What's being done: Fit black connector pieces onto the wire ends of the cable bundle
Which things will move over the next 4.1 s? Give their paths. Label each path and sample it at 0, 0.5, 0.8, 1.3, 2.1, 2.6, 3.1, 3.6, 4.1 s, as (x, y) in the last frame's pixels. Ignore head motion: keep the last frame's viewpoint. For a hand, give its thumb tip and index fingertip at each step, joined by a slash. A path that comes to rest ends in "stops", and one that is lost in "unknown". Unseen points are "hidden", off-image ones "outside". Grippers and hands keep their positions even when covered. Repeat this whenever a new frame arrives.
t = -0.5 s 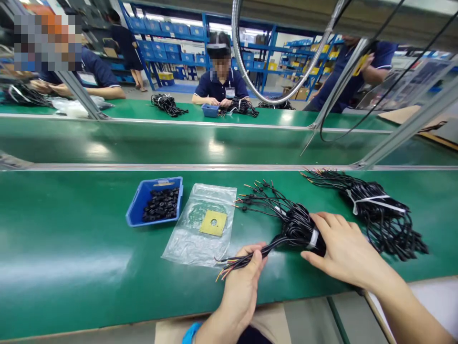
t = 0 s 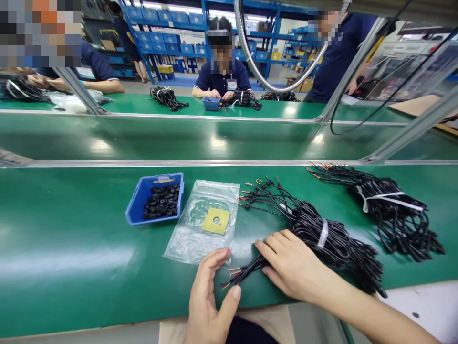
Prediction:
small black connector piece: hidden hidden hidden hidden hidden (201, 223) (219, 236) (236, 249) (242, 263)
left hand: (234, 283)/(227, 256) (218, 270)/(224, 261) (220, 270)/(223, 261) (234, 280)/(237, 264) (169, 204)/(173, 207) (202, 225)/(200, 216) (220, 229)/(229, 229) (238, 249)/(238, 241) (247, 267)/(240, 256)
right hand: (265, 262)/(257, 246) (268, 249)/(258, 251) (269, 252)/(257, 253) (268, 264)/(256, 259) (261, 279)/(258, 279) (266, 271)/(258, 268) (264, 274)/(256, 274) (272, 268)/(266, 267) (271, 262)/(266, 263)

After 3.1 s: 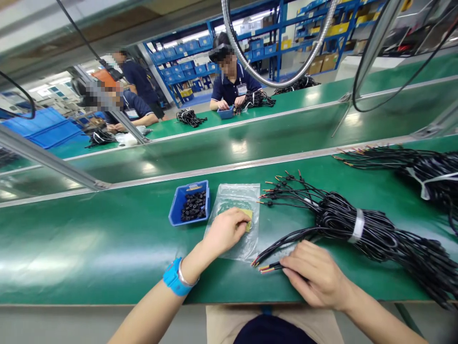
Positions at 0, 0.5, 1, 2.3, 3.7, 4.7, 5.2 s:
small black connector piece: (241, 231) (258, 243) (265, 256) (265, 257) (291, 274) stops
left hand: (243, 225)/(252, 225) (260, 243)/(260, 236) (269, 259)/(263, 249) (271, 261)/(266, 255) (293, 277)/(294, 270) (294, 274)/(297, 270) (292, 274)/(295, 265)
right hand: (290, 268)/(281, 267) (296, 261)/(287, 259) (294, 255)/(288, 255) (294, 257)/(290, 257) (298, 271)/(300, 282) stops

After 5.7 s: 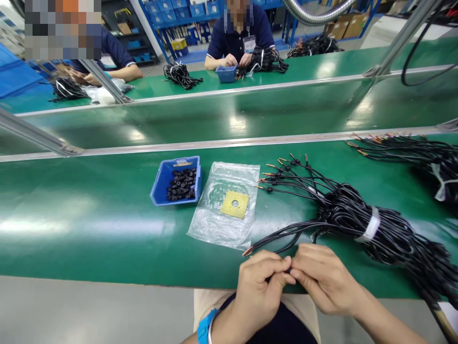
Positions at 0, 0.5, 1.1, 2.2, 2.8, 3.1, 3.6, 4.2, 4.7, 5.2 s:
small black connector piece: (289, 269) (289, 268) (290, 264) (313, 313) stops
small black connector piece: hidden hidden hidden hidden hidden hidden hidden (229, 219) (241, 207) (249, 221)
left hand: (291, 272)/(298, 273) (294, 273)/(297, 266) (281, 266)/(274, 250) outside/(295, 327) (189, 186)/(191, 186) (186, 185)/(191, 178) (178, 177)/(184, 174) (233, 222)/(234, 209) (237, 210)/(247, 205) (242, 207)/(252, 198)
right hand: (296, 270)/(300, 286) (295, 267)/(295, 276) (298, 264)/(295, 267) (284, 254)/(279, 252) (288, 257)/(285, 258) (289, 258)/(285, 259) (291, 257)/(287, 258) (290, 256)/(286, 259) (290, 256)/(287, 259) (290, 260)/(284, 262)

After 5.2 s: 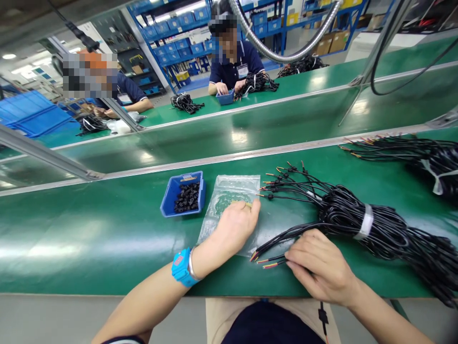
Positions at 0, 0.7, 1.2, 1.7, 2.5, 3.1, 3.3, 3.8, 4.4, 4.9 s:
small black connector piece: (252, 227) (267, 251) (266, 251) (266, 251) (286, 267) (287, 265) (288, 265) (288, 269) (289, 265) (291, 269)
left hand: (245, 214)/(254, 206) (270, 254)/(269, 243) (270, 253)/(270, 244) (268, 254)/(269, 244) (288, 270)/(288, 266) (289, 268)/(288, 268) (290, 269)/(289, 268) (288, 272)/(288, 267) (290, 268)/(287, 264) (297, 273)/(295, 265)
right hand: (292, 260)/(286, 261) (298, 255)/(292, 251) (300, 253)/(292, 250) (299, 255)/(292, 251) (300, 263)/(298, 270) (297, 265)/(292, 267) (299, 260)/(296, 266) (297, 263)/(294, 272) (297, 263)/(289, 261) (296, 264)/(293, 271)

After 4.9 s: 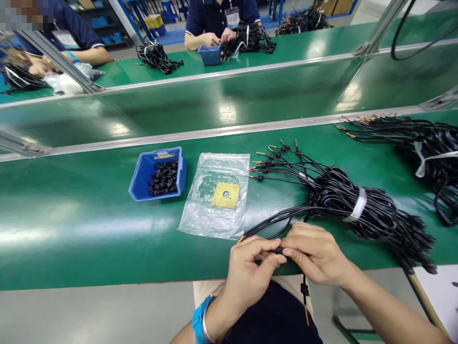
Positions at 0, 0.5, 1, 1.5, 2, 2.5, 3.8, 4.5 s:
black cable bundle with white tie: (354, 204) (355, 205) (357, 208) (359, 209) (354, 208) (360, 209) (364, 207) (359, 205)
small black connector piece: (278, 250) (279, 248) (299, 284) stops
small black connector piece: hidden hidden hidden hidden hidden (198, 207) (263, 267) (260, 246)
left hand: (285, 257)/(284, 249) (272, 254)/(266, 235) (296, 337)/(308, 326) (172, 190)/(176, 190) (176, 188)/(177, 190) (198, 205)/(195, 204) (264, 268)/(266, 262) (262, 252)/(258, 241)
right hand: (286, 249)/(282, 255) (287, 247)/(283, 252) (267, 245)/(263, 245) (271, 253)/(270, 258) (269, 253)/(264, 258) (269, 251)/(266, 256) (284, 245)/(280, 245) (283, 245)/(280, 250)

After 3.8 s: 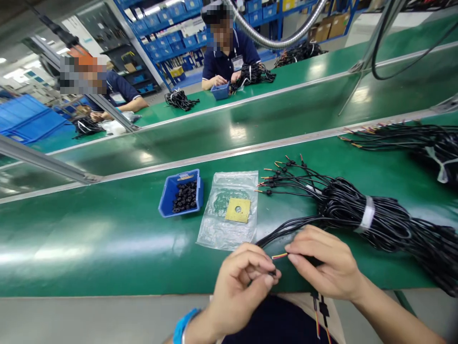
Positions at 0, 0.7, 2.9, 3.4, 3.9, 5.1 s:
black cable bundle with white tie: (363, 213) (359, 212) hidden hidden (330, 220) (353, 216)
small black connector piece: (273, 273) (270, 256) hidden hidden hidden (300, 269)
left hand: (273, 275)/(274, 269) (273, 261)/(268, 251) unknown

